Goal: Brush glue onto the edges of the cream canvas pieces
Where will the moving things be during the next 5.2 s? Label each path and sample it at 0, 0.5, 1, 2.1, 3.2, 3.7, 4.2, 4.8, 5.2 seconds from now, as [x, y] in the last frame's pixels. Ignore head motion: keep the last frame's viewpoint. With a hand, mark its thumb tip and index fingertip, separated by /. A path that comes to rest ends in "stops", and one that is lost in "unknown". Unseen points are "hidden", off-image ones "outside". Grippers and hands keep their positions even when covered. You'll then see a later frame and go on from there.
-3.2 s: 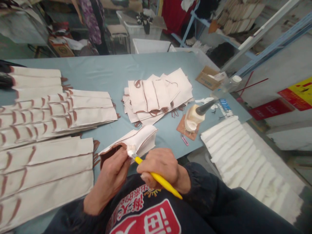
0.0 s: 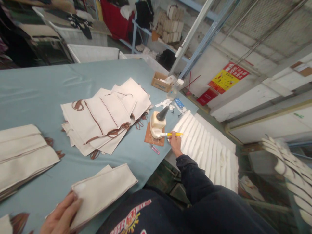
yellow-handled glue brush: [172, 135] [172, 136] [170, 143] [78, 184] [88, 190] [99, 157] [101, 194] [94, 216] [85, 218]
cream canvas pouch with brown trim: hidden hidden [109, 189] [84, 233] outside [79, 212] outside [60, 224] [54, 230]
right hand: [170, 131]/[170, 132] [167, 133]/[168, 132] [164, 147]/[163, 145] [87, 176]/[80, 181] [81, 191]/[77, 189] [92, 155]/[92, 158] [102, 179]/[101, 191] [83, 207]/[90, 219] [78, 201]/[88, 212]

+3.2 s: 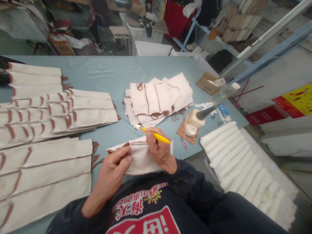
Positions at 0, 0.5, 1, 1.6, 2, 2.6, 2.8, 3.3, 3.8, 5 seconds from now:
yellow-handled glue brush: [153, 134] [160, 118] [165, 138] [165, 144] [158, 144] [162, 139] [159, 147] [172, 160] [186, 166] [160, 150]
cream canvas pouch with brown trim: [141, 156] [143, 145] [137, 158] [130, 146] [128, 148] [147, 163] [146, 165] [148, 172] [147, 172] [127, 147]
left hand: [132, 156]/[138, 155] [134, 163]/[135, 173] [125, 165]/[129, 177] [126, 160]/[131, 171] [127, 159]/[130, 171] [130, 167]/[133, 163] [128, 168]/[124, 168] [129, 169]/[127, 164] [128, 172]/[125, 167] [129, 161]/[133, 166]
right hand: [151, 132]/[145, 131] [159, 114]/[153, 118] [170, 127]/[162, 138] [164, 134]/[158, 147] [160, 130]/[156, 144] [163, 132]/[154, 140] [156, 143]/[149, 148] [164, 162]/[154, 164] [177, 163]/[164, 163] [151, 146]/[148, 157]

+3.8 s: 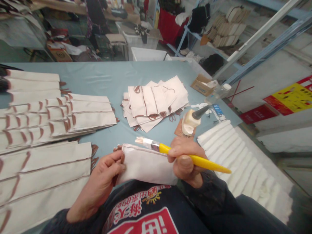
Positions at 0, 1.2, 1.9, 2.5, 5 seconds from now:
yellow-handled glue brush: [181, 155] [157, 144] [160, 130] [148, 129] hidden
cream canvas pouch with brown trim: [146, 165] [127, 145] [124, 148] [138, 152] [46, 74]
left hand: [129, 167]/[125, 164] [128, 159]/[133, 163] [127, 158]/[132, 166] [126, 156]/[130, 153] [70, 83]/[69, 86]
right hand: [172, 153]/[162, 155] [149, 141]/[147, 152] [165, 126]/[157, 130] [147, 130]/[143, 129] unknown

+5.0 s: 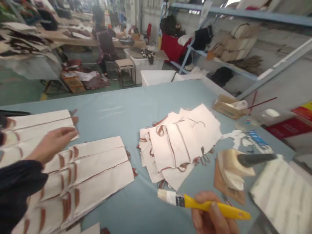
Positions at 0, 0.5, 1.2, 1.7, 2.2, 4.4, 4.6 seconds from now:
cream canvas pouch with brown trim: [162, 148] [167, 144] [172, 148] [172, 148] [195, 150] hidden hidden
left hand: [79, 133]/[78, 136] [169, 136]/[164, 133] [178, 165]/[174, 165] unknown

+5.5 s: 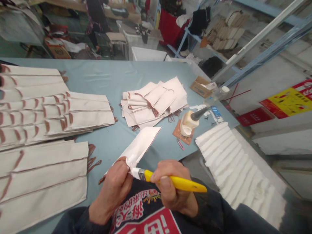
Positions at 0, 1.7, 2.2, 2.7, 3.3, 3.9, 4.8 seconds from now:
yellow-handled glue brush: [168, 181] hidden [154, 132] [155, 117] [155, 158] [161, 148] [158, 159]
cream canvas pouch with brown trim: [138, 148] [142, 157] [139, 153] [146, 141] [137, 142] [132, 146] [134, 144]
left hand: [130, 166]/[134, 177] [134, 155]/[134, 156] [130, 150]/[137, 147] [131, 159]/[137, 160] [129, 161]/[133, 166] [129, 159]/[135, 158] [131, 159]/[136, 158]

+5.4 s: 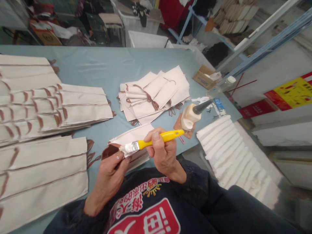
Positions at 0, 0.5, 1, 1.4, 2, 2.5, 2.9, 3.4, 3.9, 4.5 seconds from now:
yellow-handled glue brush: [152, 141] [159, 145] [164, 142] [168, 141] [164, 140] [161, 143] [157, 145] [150, 129] [156, 115] [159, 154]
cream canvas pouch with brown trim: [131, 144] [132, 145] [135, 148] [135, 150] [139, 164] [137, 166] [134, 166] [130, 161] [138, 147] [129, 155]
left hand: [128, 158]/[130, 166] [127, 156]/[135, 154] [127, 150]/[132, 146] [133, 160]/[136, 146] [137, 167]/[138, 151] [134, 167]/[137, 151] [131, 165]/[134, 150] [124, 156]/[131, 147] [130, 160]/[130, 166] [125, 164]/[124, 174]
right hand: [155, 131]/[147, 141] [163, 140]/[153, 149] [168, 132]/[159, 144] [174, 135]/[160, 142] [163, 141]/[152, 144] unknown

